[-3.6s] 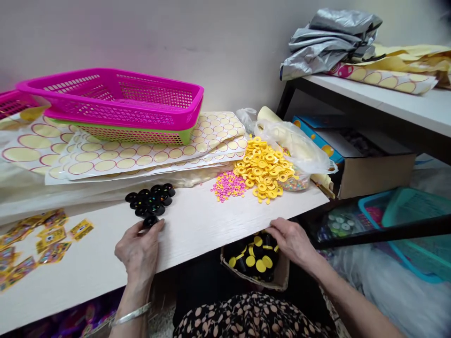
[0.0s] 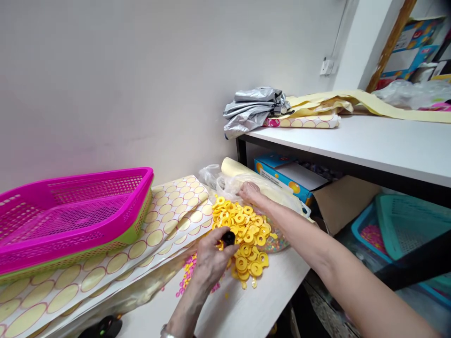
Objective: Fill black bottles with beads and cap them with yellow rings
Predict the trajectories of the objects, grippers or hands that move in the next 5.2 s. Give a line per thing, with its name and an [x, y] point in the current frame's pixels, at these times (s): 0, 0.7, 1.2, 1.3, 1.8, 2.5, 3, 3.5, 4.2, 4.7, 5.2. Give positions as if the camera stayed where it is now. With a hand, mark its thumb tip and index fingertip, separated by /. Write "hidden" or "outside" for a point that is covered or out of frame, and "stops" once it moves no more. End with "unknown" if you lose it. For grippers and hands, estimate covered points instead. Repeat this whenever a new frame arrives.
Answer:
small black bottle: [228, 238] [240, 204] [242, 198] [243, 197] [244, 200] [242, 200] [242, 198] [240, 192] [237, 192] [234, 191] [242, 196]
handful of colorful beads: hidden hidden [249, 189] [249, 189] [246, 197] [245, 200] [245, 198] [244, 191] hidden hidden hidden
left hand: [235, 246]/[232, 232] [246, 209]/[243, 199] [246, 203]/[245, 195] [247, 202]/[245, 194] [248, 202]/[245, 195] [246, 202]/[246, 198] [248, 201]/[246, 196] [244, 196]/[243, 192] [240, 192]/[243, 194] [240, 194]/[238, 192] [248, 199]/[246, 195]

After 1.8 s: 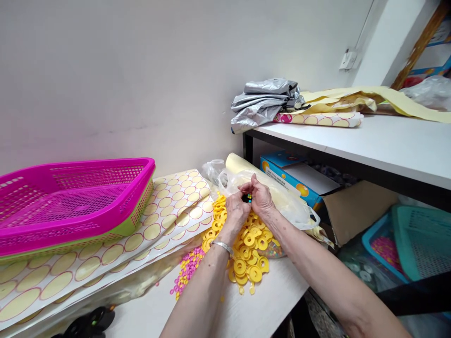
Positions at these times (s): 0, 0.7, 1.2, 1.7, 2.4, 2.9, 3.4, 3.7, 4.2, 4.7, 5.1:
small black bottle: [247, 198] [245, 198] [245, 196] [244, 190] [240, 189] [237, 188] [245, 194] [246, 193] [247, 192] stops
left hand: [251, 201]/[249, 193] [249, 201]/[250, 196] [251, 199]/[249, 194] [247, 194]/[247, 190] [244, 189]/[247, 192] [244, 192]/[242, 189] [251, 198]/[249, 193] [252, 198]/[251, 191] [253, 196]/[254, 189] [255, 197]/[258, 187] [257, 196]/[259, 191]
right hand: [256, 172]/[246, 187] [257, 178]/[254, 186] [256, 177]/[255, 185] [252, 175]/[250, 180] [248, 194]/[247, 194] [244, 185]/[247, 186] [259, 171]/[259, 183] [261, 168]/[256, 180] [246, 177]/[250, 169] [255, 168]/[247, 167] [261, 165]/[244, 168]

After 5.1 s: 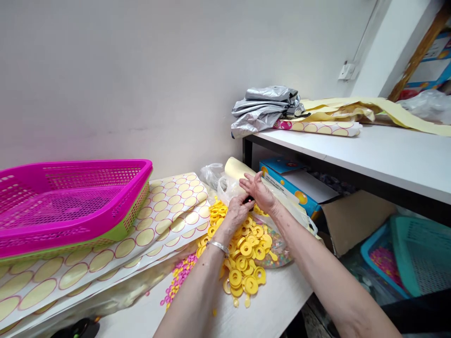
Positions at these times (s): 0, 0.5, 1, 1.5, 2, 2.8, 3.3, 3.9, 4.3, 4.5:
small black bottle: [248, 200] [248, 200] [247, 205] [240, 199] [239, 201] [239, 200] [217, 280] outside outside outside
left hand: [255, 203]/[258, 198] [256, 204]/[255, 196] [254, 211]/[253, 202] [247, 202]/[243, 197] [245, 205]/[242, 198] [246, 205]/[245, 198] [225, 295]/[222, 272] outside outside outside
right hand: [260, 172]/[242, 173] [268, 170]/[254, 173] [251, 191]/[252, 185] [246, 195]/[243, 194] [251, 201]/[250, 202] [242, 191]/[243, 193] [286, 219]/[295, 204] [224, 322]/[219, 324] [223, 320]/[223, 327] outside

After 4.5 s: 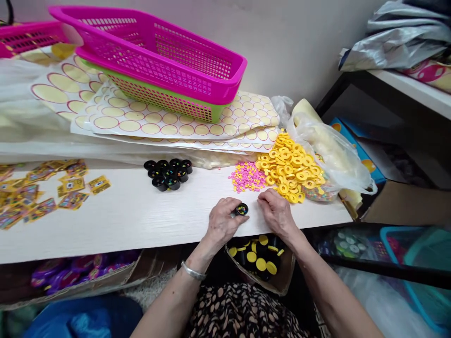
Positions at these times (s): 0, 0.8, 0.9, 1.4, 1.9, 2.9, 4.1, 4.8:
small black bottle: [241, 209] [239, 211] [236, 211] [241, 209] [240, 207] [244, 206] [242, 213] [291, 274]
yellow ring cap: hidden hidden hidden [276, 192] [276, 187] [246, 218] [245, 207] [293, 267]
left hand: [248, 216]/[244, 208] [243, 215]/[245, 212] [242, 214]/[245, 212] [247, 216]/[244, 209] [245, 217]/[243, 206] [241, 210]/[239, 216] [245, 198]/[241, 209] [306, 296]/[306, 262]
right hand: [260, 200]/[256, 203] [248, 210]/[242, 213] [246, 210]/[241, 214] [277, 193]/[276, 190] [282, 185]/[283, 189] [245, 226]/[243, 216] [245, 198]/[242, 205] [299, 243]/[281, 248]

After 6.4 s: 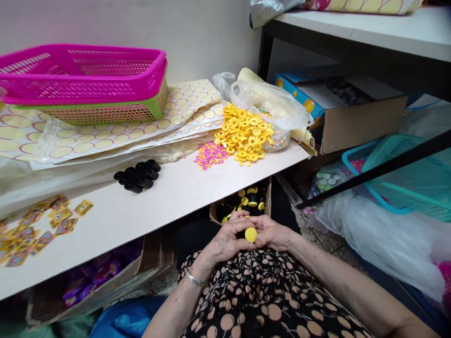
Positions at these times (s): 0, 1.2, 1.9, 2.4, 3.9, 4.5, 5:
small black bottle: [130, 186] [123, 189] [201, 183] [209, 180] stops
left hand: [259, 245]/[261, 231] [137, 188]/[127, 185] [202, 188]/[201, 180] [214, 184]/[204, 174] [214, 184]/[209, 178] stops
right hand: [254, 247]/[241, 230] [235, 210]/[227, 207] [229, 166]/[225, 167] [238, 157]/[240, 156] [224, 167]/[223, 172] [212, 172]/[210, 176] [213, 177]/[210, 184]

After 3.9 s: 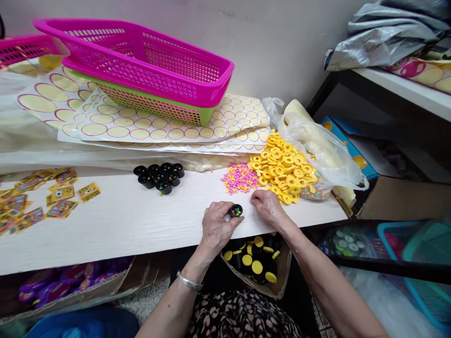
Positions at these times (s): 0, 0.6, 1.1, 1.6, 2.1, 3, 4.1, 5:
small black bottle: [237, 211] [237, 211] [235, 212] [238, 210] [237, 209] [241, 214] [238, 216] [244, 225]
yellow ring cap: hidden hidden hidden hidden hidden [250, 235] [239, 212] [246, 217]
left hand: [241, 218]/[237, 208] [244, 218]/[239, 210] [240, 217]/[239, 210] [244, 217]/[239, 209] [242, 219]/[236, 204] [249, 230]/[246, 226] [239, 203]/[238, 204] [254, 227]/[250, 214]
right hand: [256, 200]/[253, 205] [246, 206]/[243, 209] [245, 212]/[239, 217] [260, 204]/[257, 203] [287, 200]/[285, 200] [247, 245]/[246, 233] [240, 201]/[239, 206] [257, 211]/[246, 216]

